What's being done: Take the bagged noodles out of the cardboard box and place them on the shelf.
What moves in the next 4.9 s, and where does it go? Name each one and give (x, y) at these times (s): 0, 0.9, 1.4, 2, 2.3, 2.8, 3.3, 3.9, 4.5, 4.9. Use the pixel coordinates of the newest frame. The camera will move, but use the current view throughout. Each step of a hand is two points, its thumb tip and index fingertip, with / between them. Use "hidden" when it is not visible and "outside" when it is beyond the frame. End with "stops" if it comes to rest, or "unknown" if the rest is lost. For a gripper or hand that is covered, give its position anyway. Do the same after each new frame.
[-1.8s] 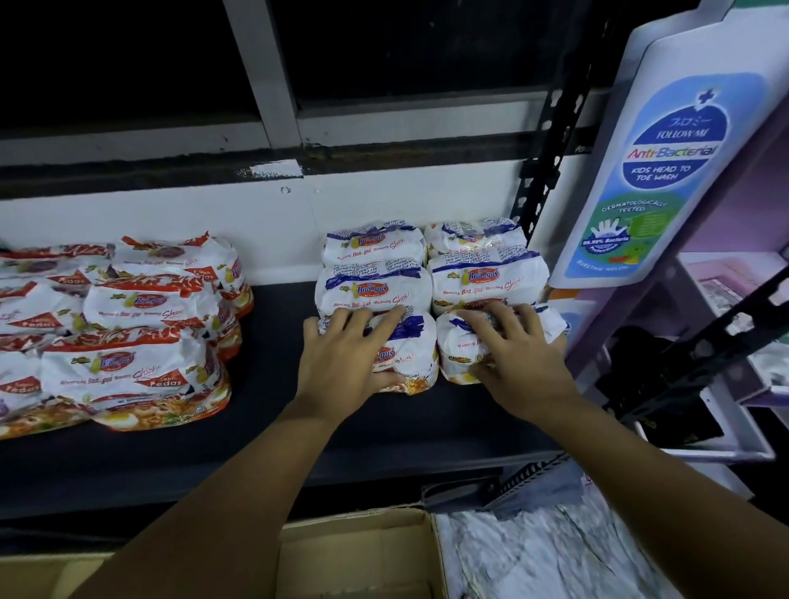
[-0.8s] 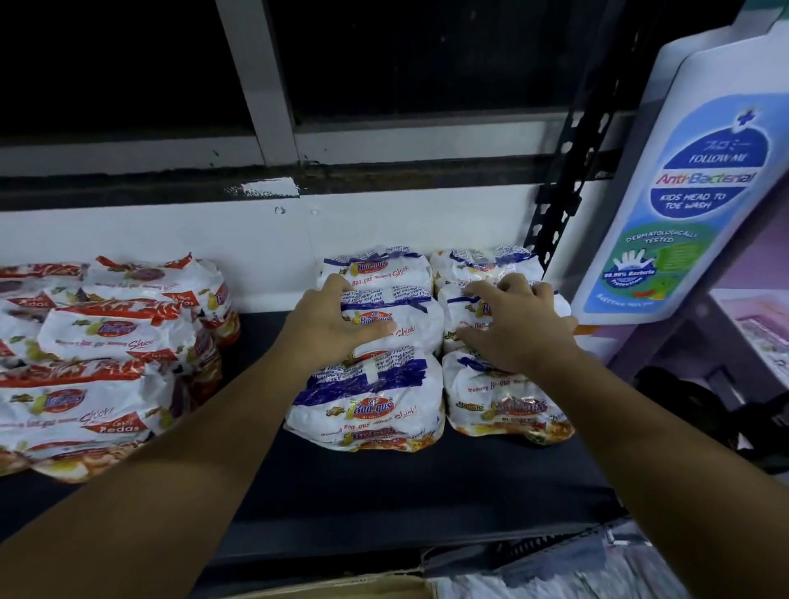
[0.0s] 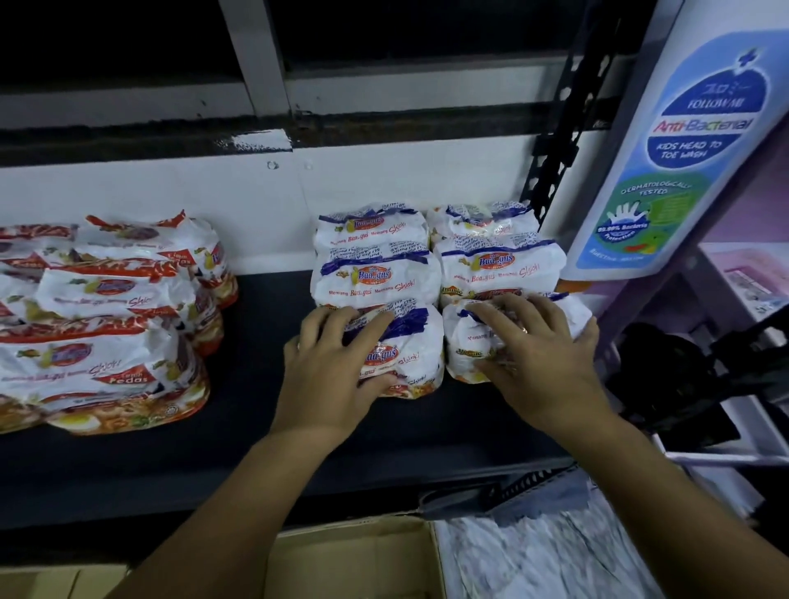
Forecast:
left hand: (393, 385)/(380, 314) (271, 518)/(266, 456) outside outside outside outside outside outside outside outside/(9, 229)
right hand: (477, 367)/(477, 305) (338, 560)/(352, 465) outside/(210, 581) outside/(32, 503) outside (10, 430)/(19, 323) (75, 425)/(71, 333) outside/(57, 250) (62, 281)/(112, 255) (101, 221)/(157, 201)

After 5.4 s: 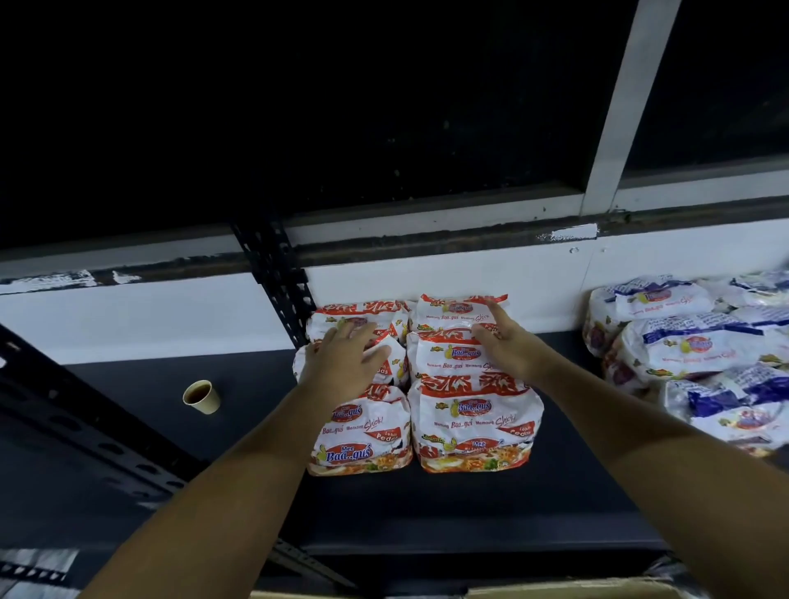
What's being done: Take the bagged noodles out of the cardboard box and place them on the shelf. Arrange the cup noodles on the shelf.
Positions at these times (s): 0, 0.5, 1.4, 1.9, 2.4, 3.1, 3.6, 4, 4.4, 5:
left hand: (385, 344)/(372, 318) (383, 425)/(332, 386) (465, 520)/(440, 466) outside/(551, 558) outside/(619, 586) unknown
right hand: (467, 319)/(483, 297) (482, 406)/(541, 373) (537, 538)/(538, 483) outside/(609, 571) outside/(727, 598) unknown

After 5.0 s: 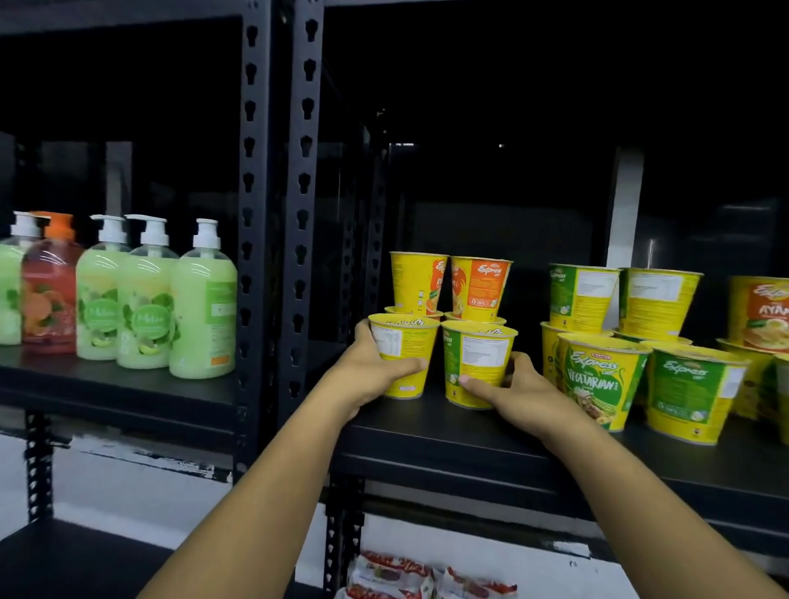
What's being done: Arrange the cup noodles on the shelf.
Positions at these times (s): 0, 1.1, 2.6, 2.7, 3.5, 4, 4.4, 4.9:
left hand: (425, 363)/(389, 328) (415, 388)/(387, 337) (421, 379)/(375, 323) (418, 379)/(375, 322) (415, 384)/(393, 340) stops
right hand: (458, 373)/(498, 354) (463, 380)/(493, 358) (464, 377)/(491, 350) (462, 377)/(492, 348) (488, 397)/(508, 354) (481, 389)/(523, 343) (473, 385)/(525, 342) (460, 385)/(511, 340)

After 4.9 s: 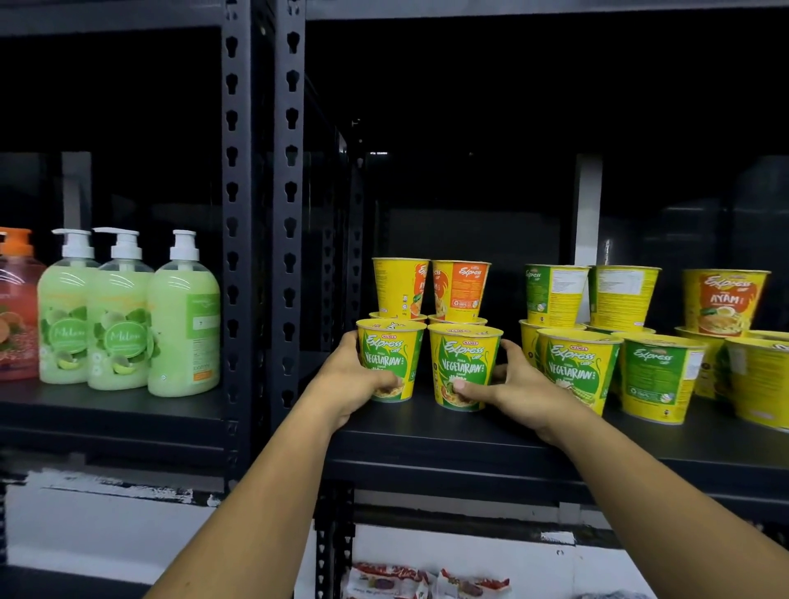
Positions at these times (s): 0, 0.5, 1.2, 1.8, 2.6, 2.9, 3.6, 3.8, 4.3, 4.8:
left hand: (400, 384)/(378, 341) (401, 383)/(375, 337) (399, 383)/(376, 338) (399, 381)/(376, 338) (400, 381)/(374, 338) (401, 381)/(372, 338) (415, 373)/(394, 390) (427, 394)/(407, 407) (565, 431)/(552, 429) (589, 421)/(557, 427)
right hand: (450, 384)/(494, 338) (451, 387)/(474, 356) (452, 385)/(474, 358) (452, 389)/(470, 362) (451, 395)/(471, 360) (451, 396)/(470, 360) (456, 391)/(487, 376) (486, 403)/(498, 380) (634, 435)/(622, 429) (644, 437)/(628, 426)

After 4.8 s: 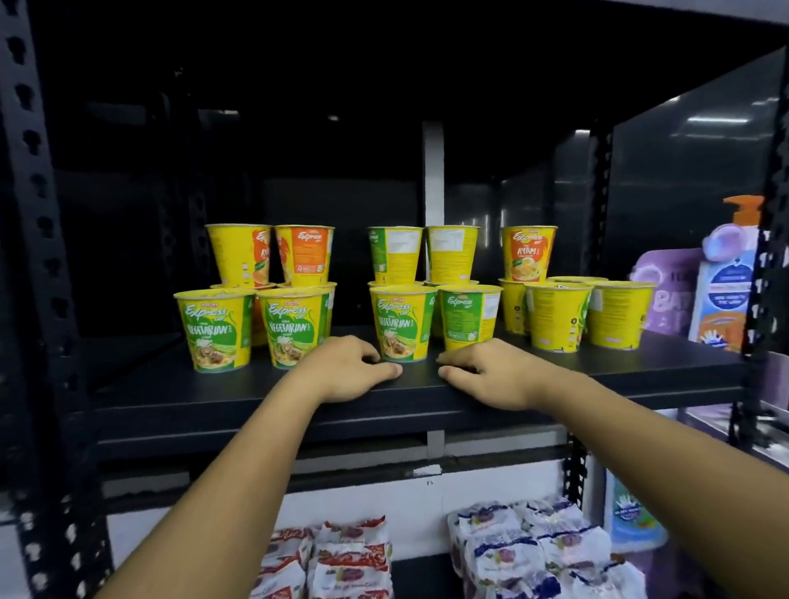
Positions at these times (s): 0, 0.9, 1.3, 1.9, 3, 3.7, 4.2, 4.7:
left hand: (401, 364)/(383, 374) (385, 354)/(383, 361) (384, 355)/(382, 362) (425, 346)/(383, 301) (421, 342)/(392, 320) stops
right hand: (442, 371)/(440, 364) (440, 370)/(426, 357) (442, 371)/(429, 361) (441, 372)/(429, 360) (480, 325)/(501, 305) (456, 342)/(497, 290) (479, 348)/(499, 295) (480, 347)/(505, 292)

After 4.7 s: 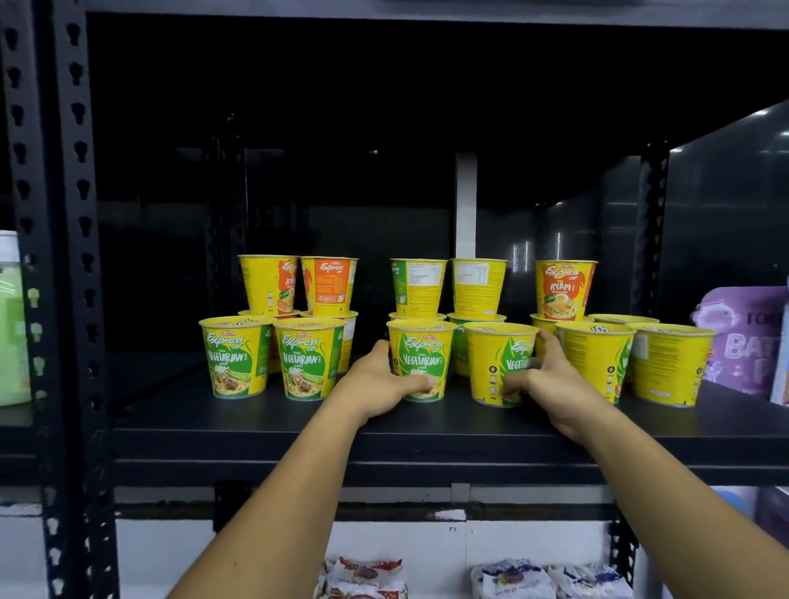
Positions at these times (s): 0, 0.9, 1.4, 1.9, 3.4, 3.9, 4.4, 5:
left hand: (434, 383)/(407, 354) (435, 382)/(409, 354) (434, 378)/(407, 348) (430, 378)/(407, 347) (422, 348)/(386, 356) (443, 402)/(420, 411) (588, 439)/(583, 425) (639, 410)/(586, 400)
right hand: (499, 392)/(533, 332) (493, 391)/(531, 326) (486, 392)/(528, 325) (486, 386)/(496, 354) (503, 377)/(522, 340) (526, 407)/(528, 394) (629, 420)/(625, 418) (690, 413)/(697, 410)

